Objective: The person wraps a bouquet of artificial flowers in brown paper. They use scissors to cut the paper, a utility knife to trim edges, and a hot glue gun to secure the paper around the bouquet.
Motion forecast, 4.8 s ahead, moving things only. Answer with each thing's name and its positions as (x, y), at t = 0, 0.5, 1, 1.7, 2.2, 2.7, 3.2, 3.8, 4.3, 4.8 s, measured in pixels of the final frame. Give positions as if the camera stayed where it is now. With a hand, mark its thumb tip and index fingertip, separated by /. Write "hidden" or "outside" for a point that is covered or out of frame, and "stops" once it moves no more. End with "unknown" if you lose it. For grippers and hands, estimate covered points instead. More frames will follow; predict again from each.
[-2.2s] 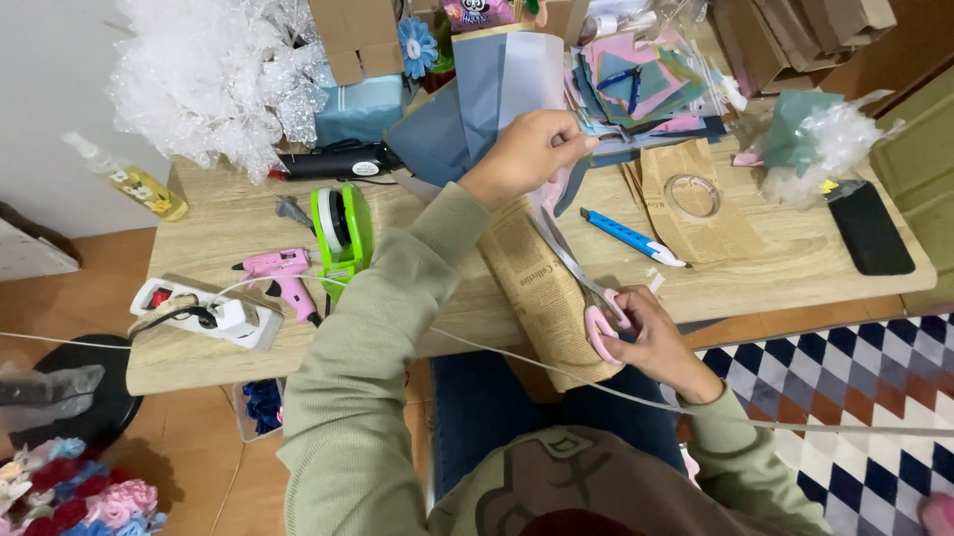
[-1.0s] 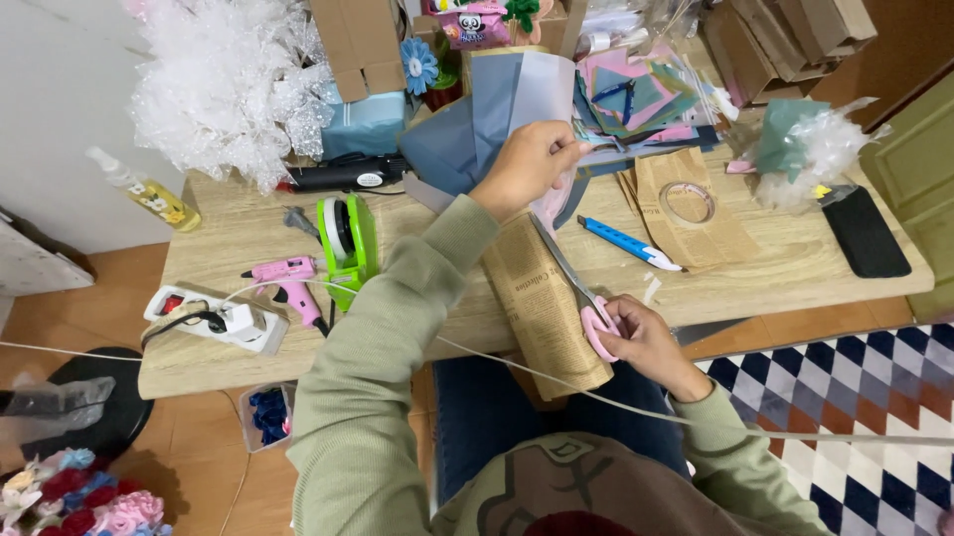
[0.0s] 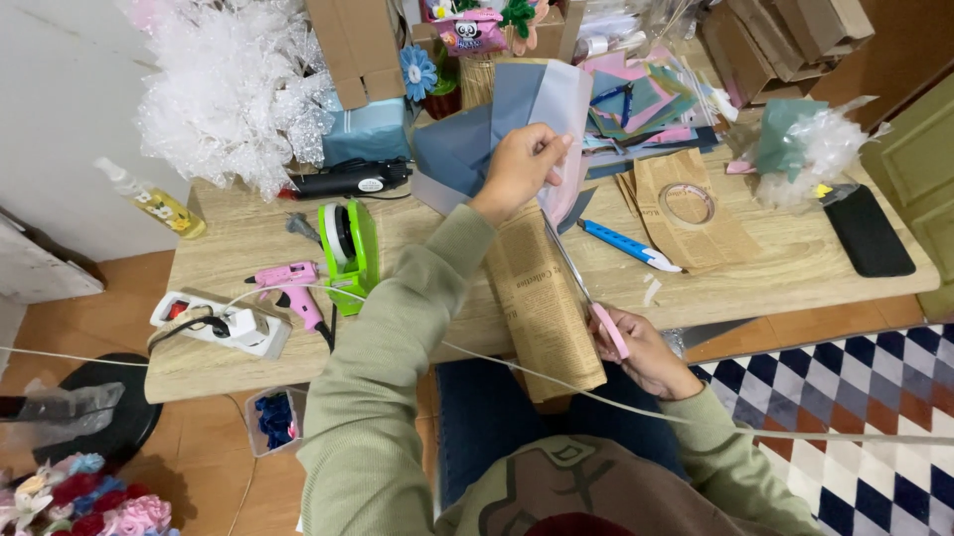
pink-handled scissors: (587, 295) (588, 292) (588, 290) (586, 271) (597, 273) (625, 307) (603, 305) stops
small strip of clear tape: hidden hidden hidden (511, 150) (492, 245) (511, 259) (582, 274) (623, 302) (753, 210) hidden
left hand: (566, 140)/(564, 158) (555, 132)/(558, 150) (535, 128)/(543, 144) (497, 146)/(500, 137) (475, 244)/(468, 234) (485, 253)/(477, 247) (564, 281)/(561, 270) (628, 319)/(627, 311) (586, 293)/(590, 271) (542, 280)/(553, 272)
right hand: (592, 326)/(602, 339) (599, 321)/(593, 327) (602, 315)/(592, 320) (605, 299)/(590, 303) (603, 319)/(630, 295) (637, 342)/(660, 318) (620, 292)/(610, 264) (635, 308)/(629, 297) (762, 214)/(750, 209) (830, 142)/(820, 124)

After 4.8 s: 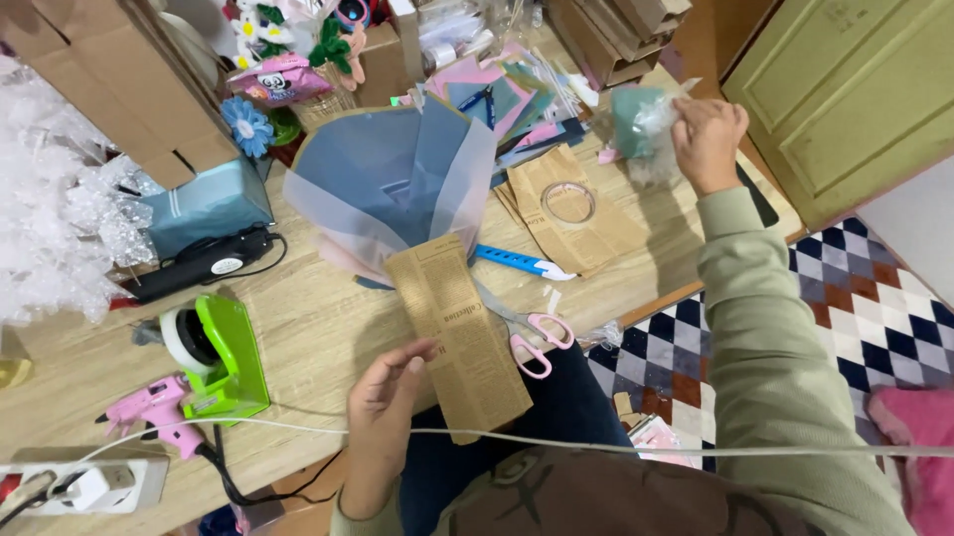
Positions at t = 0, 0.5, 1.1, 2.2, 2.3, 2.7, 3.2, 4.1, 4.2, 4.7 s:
blue and pink bouquet wrap with brown printed paper: (426, 253) (426, 253) (410, 273) (391, 292) (389, 290) (392, 290) (390, 291) (391, 277) stops
blue and white utility knife: (522, 262) (522, 262) (522, 262) (497, 277) (499, 272) (500, 288) stops
left hand: (417, 362)/(430, 344) (404, 361)/(412, 343) (439, 378)/(372, 339) (409, 382)/(357, 343) (401, 384)/(354, 345) (394, 385)/(357, 345) (398, 388)/(367, 346) (402, 380)/(368, 335) stops
right hand: (683, 120)/(671, 103) (700, 100)/(709, 74) (468, 392)/(458, 334) (506, 303)/(498, 269) (509, 297)/(502, 267) (440, 365)/(427, 336) (424, 384)/(401, 350) (394, 336)/(395, 287) (390, 330)/(395, 283) (383, 333)/(393, 285)

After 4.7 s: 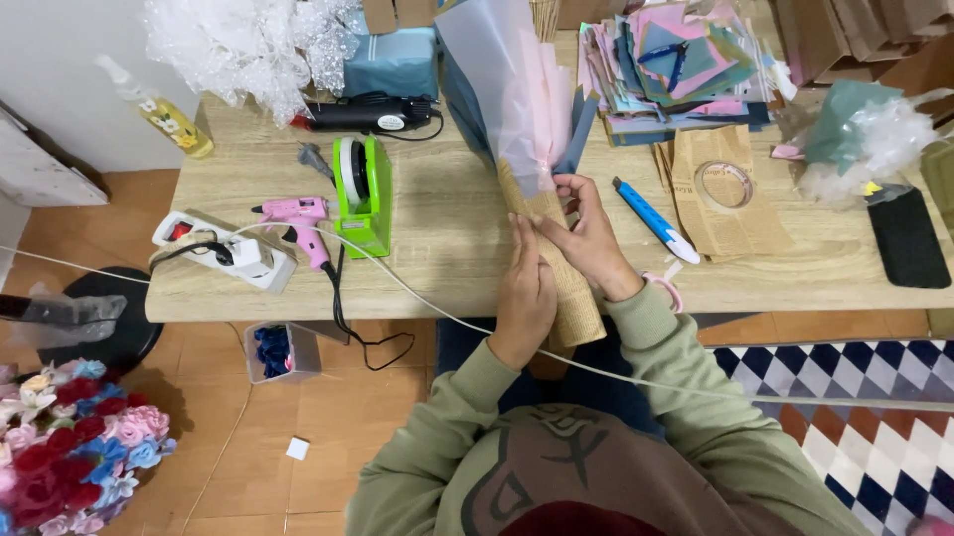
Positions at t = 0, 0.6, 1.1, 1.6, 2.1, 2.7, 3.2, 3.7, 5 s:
blue and pink bouquet wrap with brown printed paper: (531, 185) (528, 184) (534, 185) (536, 185) (533, 184) (533, 187) (536, 188) (539, 195) (566, 195)
left hand: (540, 268)/(523, 215) (538, 268)/(521, 217) (548, 268)/(533, 217) (547, 269)/(533, 217) (544, 269)/(530, 218) (547, 275)/(537, 222) (547, 276)/(537, 225) (532, 276)/(511, 234) (540, 304)/(481, 262)
right hand: (533, 219)/(556, 181) (535, 219)/(556, 178) (537, 214)/(565, 179) (537, 213)/(566, 181) (535, 215)/(565, 181) (538, 207)/(564, 184) (531, 216)/(564, 188) (570, 290)/(590, 233) (532, 361)/(544, 292)

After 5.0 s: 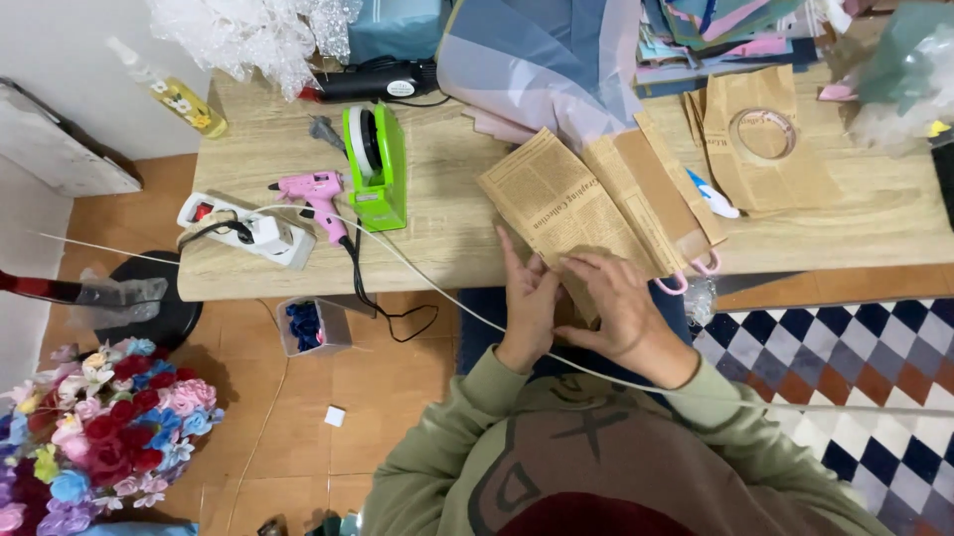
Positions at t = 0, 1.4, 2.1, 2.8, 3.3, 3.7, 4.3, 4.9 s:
pink-handled scissors: (683, 274) (664, 281) (750, 382) (566, 358) (549, 337) (536, 331) stops
blue and pink bouquet wrap with brown printed paper: (584, 156) (584, 165) (589, 169) (586, 172) stops
left hand: (559, 274)/(496, 232) (523, 248)/(495, 197) (528, 262)/(495, 191) (521, 259)/(496, 196) stops
right hand: (551, 332)/(562, 260) (683, 283)/(704, 266) (762, 444)/(765, 422) (611, 404)/(588, 401) (584, 381)/(571, 380) (571, 367)/(558, 371) (561, 361)/(555, 363) (565, 358)/(557, 363)

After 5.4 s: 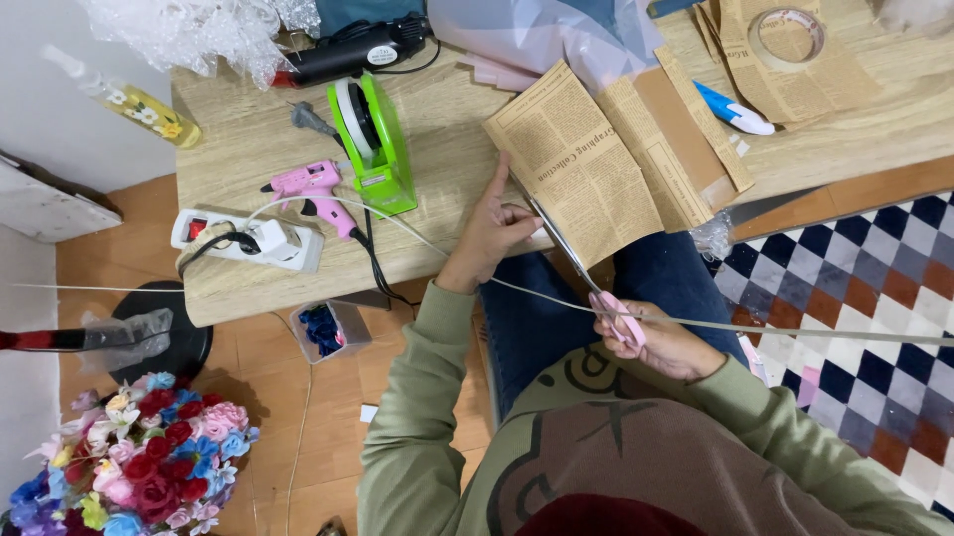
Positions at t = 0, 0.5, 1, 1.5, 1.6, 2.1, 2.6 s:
left hand: (543, 225)/(504, 156) (542, 225)/(502, 154) (548, 220)/(501, 148) (544, 213)/(500, 150) (539, 206)/(502, 154) (536, 204)/(501, 156) (535, 214)/(504, 161)
right hand: (609, 317)/(605, 323) (610, 315)/(606, 323) (610, 315)/(610, 324) (607, 317)/(611, 325) (607, 320)/(610, 323) (609, 338)/(613, 341) (621, 330)/(609, 339)

